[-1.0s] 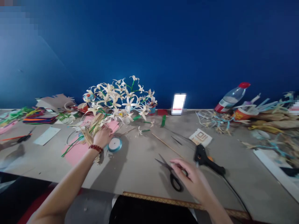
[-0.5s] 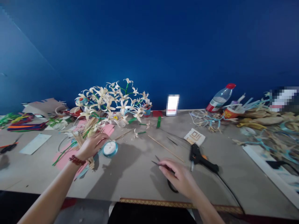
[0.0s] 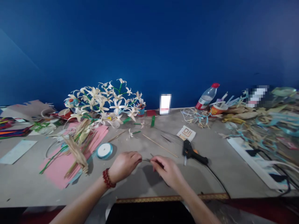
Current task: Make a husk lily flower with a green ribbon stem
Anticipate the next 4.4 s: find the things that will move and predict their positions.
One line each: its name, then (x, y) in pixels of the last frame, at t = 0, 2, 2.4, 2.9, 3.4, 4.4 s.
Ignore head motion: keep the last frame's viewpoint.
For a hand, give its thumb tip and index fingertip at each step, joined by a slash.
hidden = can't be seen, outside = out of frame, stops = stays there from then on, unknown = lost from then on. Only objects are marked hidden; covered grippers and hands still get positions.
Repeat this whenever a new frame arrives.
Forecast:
broad pale corn husk: (76, 152) hidden (159, 153) (162, 151) (156, 152) (162, 149)
long curly husk strand: hidden hidden hidden (114, 162) (128, 191) hidden
right hand: (153, 162)/(151, 167) (147, 173)/(144, 169) (157, 165)/(158, 165) (160, 166)/(161, 165) (154, 161)/(155, 160) (161, 158)/(161, 157)

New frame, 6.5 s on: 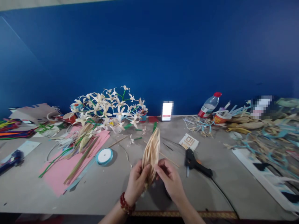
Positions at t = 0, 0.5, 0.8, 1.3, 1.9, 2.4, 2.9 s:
broad pale corn husk: (152, 156) (150, 157) (153, 158) (157, 158) (165, 163) (166, 162) (162, 161)
narrow corn husk section: hidden hidden (144, 152) (142, 153) (133, 153) (134, 150) (136, 147)
left hand: (150, 165)/(150, 168) (149, 166)/(150, 169) (151, 168)/(151, 171) (149, 166)/(151, 172) (144, 165)/(149, 166) (152, 176)/(149, 175) (143, 166)/(146, 177)
right hand: (155, 165)/(157, 170) (157, 165)/(157, 171) (158, 166)/(159, 172) (158, 167)/(156, 164) (156, 166)/(155, 175) (158, 168)/(154, 169) (154, 165)/(152, 174)

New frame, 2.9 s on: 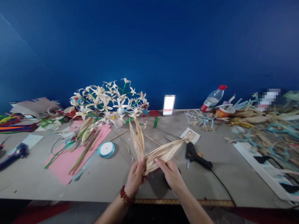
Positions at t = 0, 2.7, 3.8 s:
broad pale corn husk: (164, 154) (162, 161) (145, 181)
narrow corn husk section: (137, 141) hidden (87, 132)
right hand: (155, 158)/(153, 166) (170, 150)/(160, 149) (147, 162)/(149, 159)

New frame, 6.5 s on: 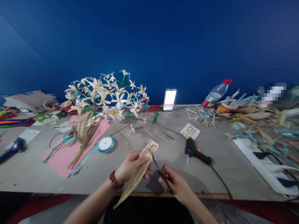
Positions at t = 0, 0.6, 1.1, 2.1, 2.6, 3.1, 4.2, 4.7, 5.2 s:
black-handled scissors: (161, 174) (161, 175) (163, 177) (172, 172) (175, 173) (170, 168) (175, 157) stops
broad pale corn husk: (138, 173) (139, 178) (134, 180) (130, 154) (130, 159) (47, 205) (146, 139) (147, 142) (146, 150)
stubby corn husk end: hidden hidden (155, 159) (155, 159) (150, 151) (94, 207) hidden hidden hidden
left hand: (150, 157)/(150, 161) (153, 167)/(150, 171) (151, 170)/(147, 172) (145, 154)/(138, 151) (150, 153)/(148, 151) (91, 212)/(93, 204) (146, 150)/(153, 145) (146, 149)/(146, 150) (149, 153)/(148, 149)
right hand: (157, 176)/(166, 179) (156, 178)/(163, 178) (160, 180)/(170, 181) (167, 175)/(176, 177) (169, 176)/(178, 179) (167, 172)/(172, 172) (148, 159)/(149, 144) (147, 159)/(149, 153) (149, 153)/(149, 157)

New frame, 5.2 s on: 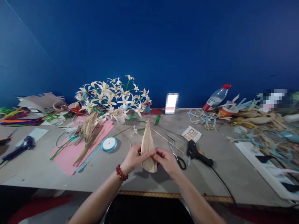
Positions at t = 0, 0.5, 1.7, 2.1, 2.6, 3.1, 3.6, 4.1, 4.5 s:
broad pale corn husk: (149, 149) (148, 148) (148, 147) (149, 148) (150, 148) (149, 147) (149, 147) (150, 150) (146, 155)
left hand: (151, 152)/(151, 149) (150, 149)/(149, 150) (149, 149)/(149, 148) (153, 154)/(152, 153) (152, 154)/(150, 156) (151, 154)/(149, 157) (153, 153)/(150, 153) (145, 146)/(145, 151) (149, 154)/(156, 168)
right hand: (151, 152)/(151, 157) (155, 151)/(156, 158) (154, 154)/(156, 156) (155, 156)/(158, 159) (155, 156)/(158, 159) (156, 157)/(158, 159) (156, 156)/(160, 159) (157, 157)/(161, 161) (156, 155)/(155, 157)

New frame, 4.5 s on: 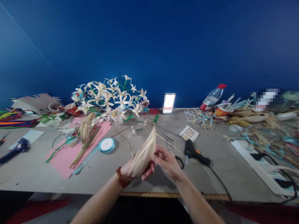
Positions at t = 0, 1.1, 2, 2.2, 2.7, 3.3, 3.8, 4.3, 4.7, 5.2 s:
broad pale corn husk: (144, 156) (144, 154) (145, 156) (145, 156) (145, 155) (145, 155) (120, 137) (110, 138) stops
slim pointed husk strip: hidden hidden hidden hidden hidden hidden (202, 132) (160, 147) (167, 153) (155, 139)
left hand: (147, 155)/(154, 168) (147, 151)/(147, 148) (151, 159)/(150, 154) (152, 159)/(150, 153) (151, 158)/(150, 152) (151, 157)/(149, 150) (118, 142)/(119, 138) (150, 160)/(151, 156) (154, 164)/(152, 163) (146, 150)/(146, 154)
right hand: (153, 155)/(152, 157) (150, 161)/(152, 162) (151, 161)/(154, 161) (151, 161)/(155, 160) (152, 159)/(155, 161) (150, 160)/(154, 161) (195, 153)/(199, 158) (156, 156)/(159, 159) (155, 160)/(154, 162) (172, 154)/(169, 150)

